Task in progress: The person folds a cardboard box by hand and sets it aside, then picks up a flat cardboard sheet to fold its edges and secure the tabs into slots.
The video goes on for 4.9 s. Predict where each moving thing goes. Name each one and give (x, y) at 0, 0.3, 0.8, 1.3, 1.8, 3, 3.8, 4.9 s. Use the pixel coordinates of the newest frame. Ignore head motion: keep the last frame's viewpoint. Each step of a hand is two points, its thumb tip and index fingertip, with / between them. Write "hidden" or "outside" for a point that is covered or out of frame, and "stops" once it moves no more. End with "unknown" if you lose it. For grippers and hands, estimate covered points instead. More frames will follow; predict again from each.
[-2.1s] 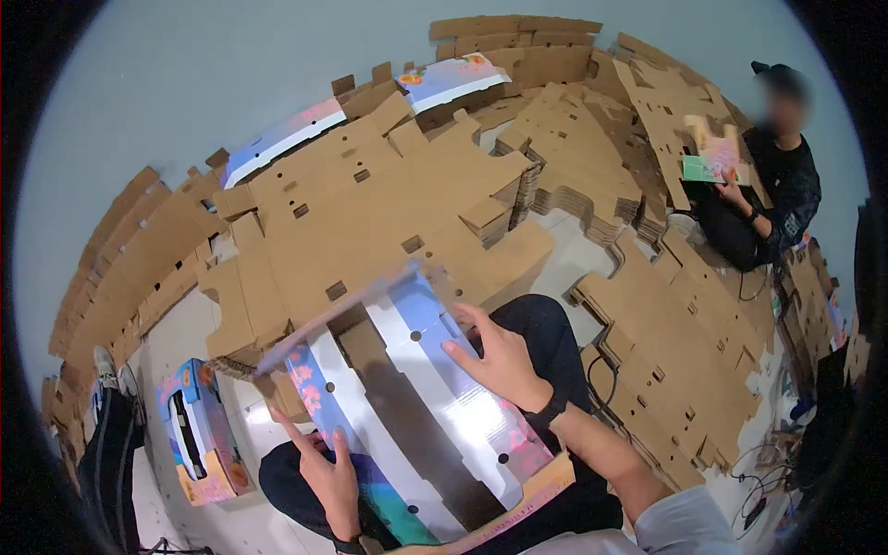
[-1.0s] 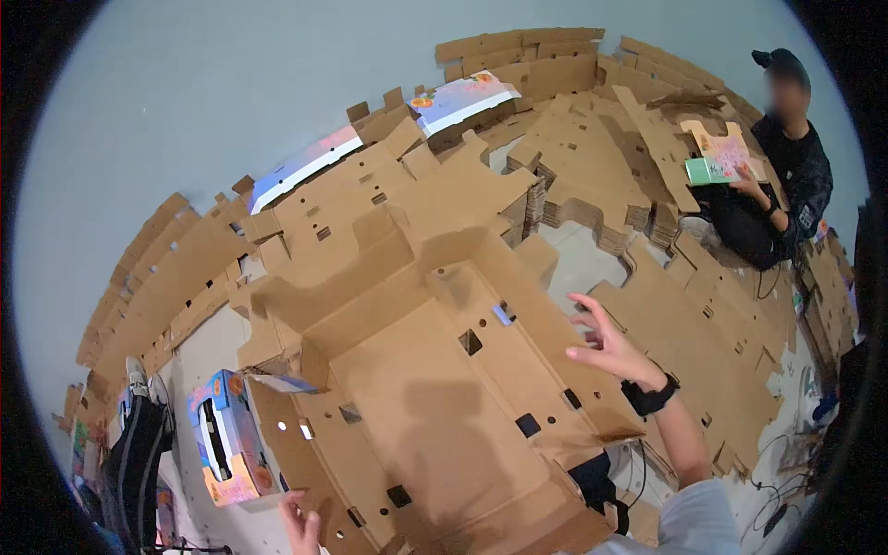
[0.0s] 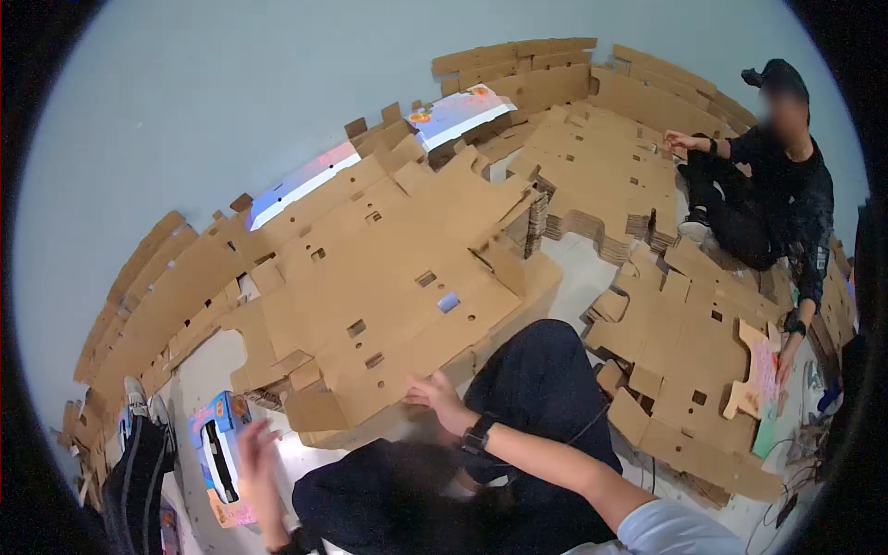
printed cardboard box blank: (369, 273) (371, 269) (375, 260) (380, 253) (377, 257) (369, 265) (380, 258) (380, 261)
left hand: (271, 447)/(259, 424) (353, 423)/(337, 395) (346, 436)/(311, 399) (351, 442)/(325, 402) (350, 442)/(324, 402) (329, 412)/(299, 367) (344, 399)/(325, 383) (363, 425)/(319, 383)
right hand: (415, 373)/(410, 371) (443, 373)/(437, 386) (535, 272)/(528, 259) (536, 268)/(527, 255) (509, 250)/(506, 247) (495, 236)/(493, 221) (501, 265)/(489, 245) (505, 248)/(508, 245)

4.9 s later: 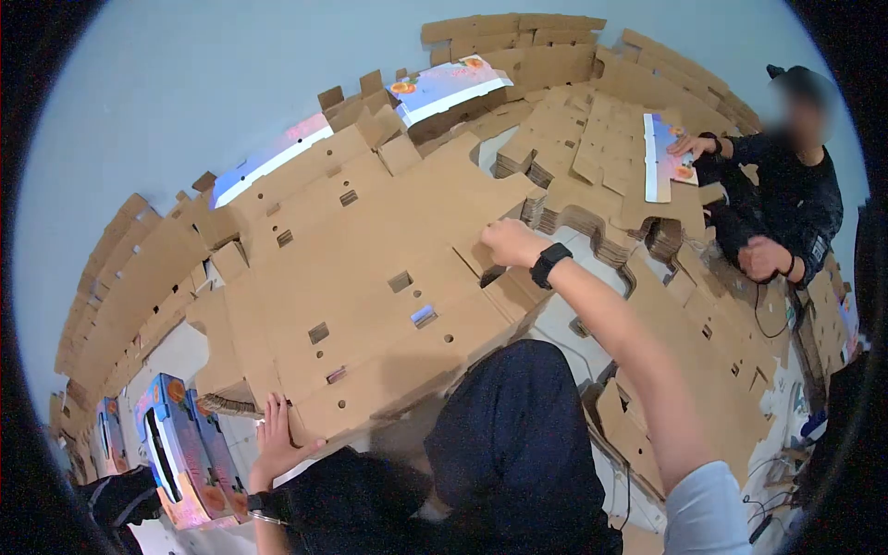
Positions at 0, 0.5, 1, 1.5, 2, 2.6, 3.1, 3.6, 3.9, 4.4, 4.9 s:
left hand: (324, 448)/(277, 398) (330, 456)/(278, 397) (300, 462)/(264, 418) (298, 454)/(281, 414) (302, 461)/(278, 422) (304, 462)/(276, 419) stops
right hand: (492, 250)/(495, 246) (504, 267)/(489, 249) (504, 267)/(502, 234) (499, 270)/(501, 235) (501, 247)/(502, 237) (505, 253)/(502, 252) (505, 253)/(503, 253) (528, 220)/(533, 235) (529, 256)/(533, 269) (512, 273)/(516, 280) (463, 295)/(473, 301)

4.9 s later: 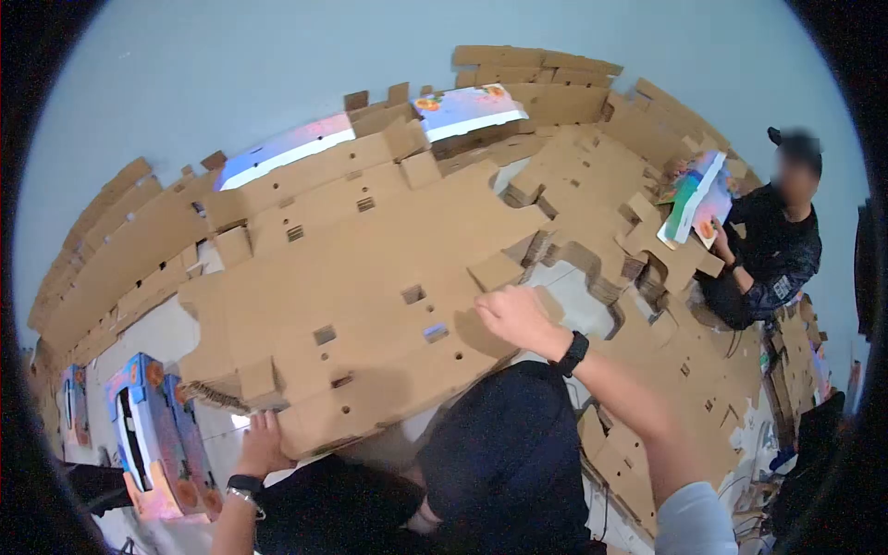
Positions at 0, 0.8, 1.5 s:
right hand: (483, 314)/(489, 320) (432, 325)/(440, 320) (440, 341)/(453, 318)

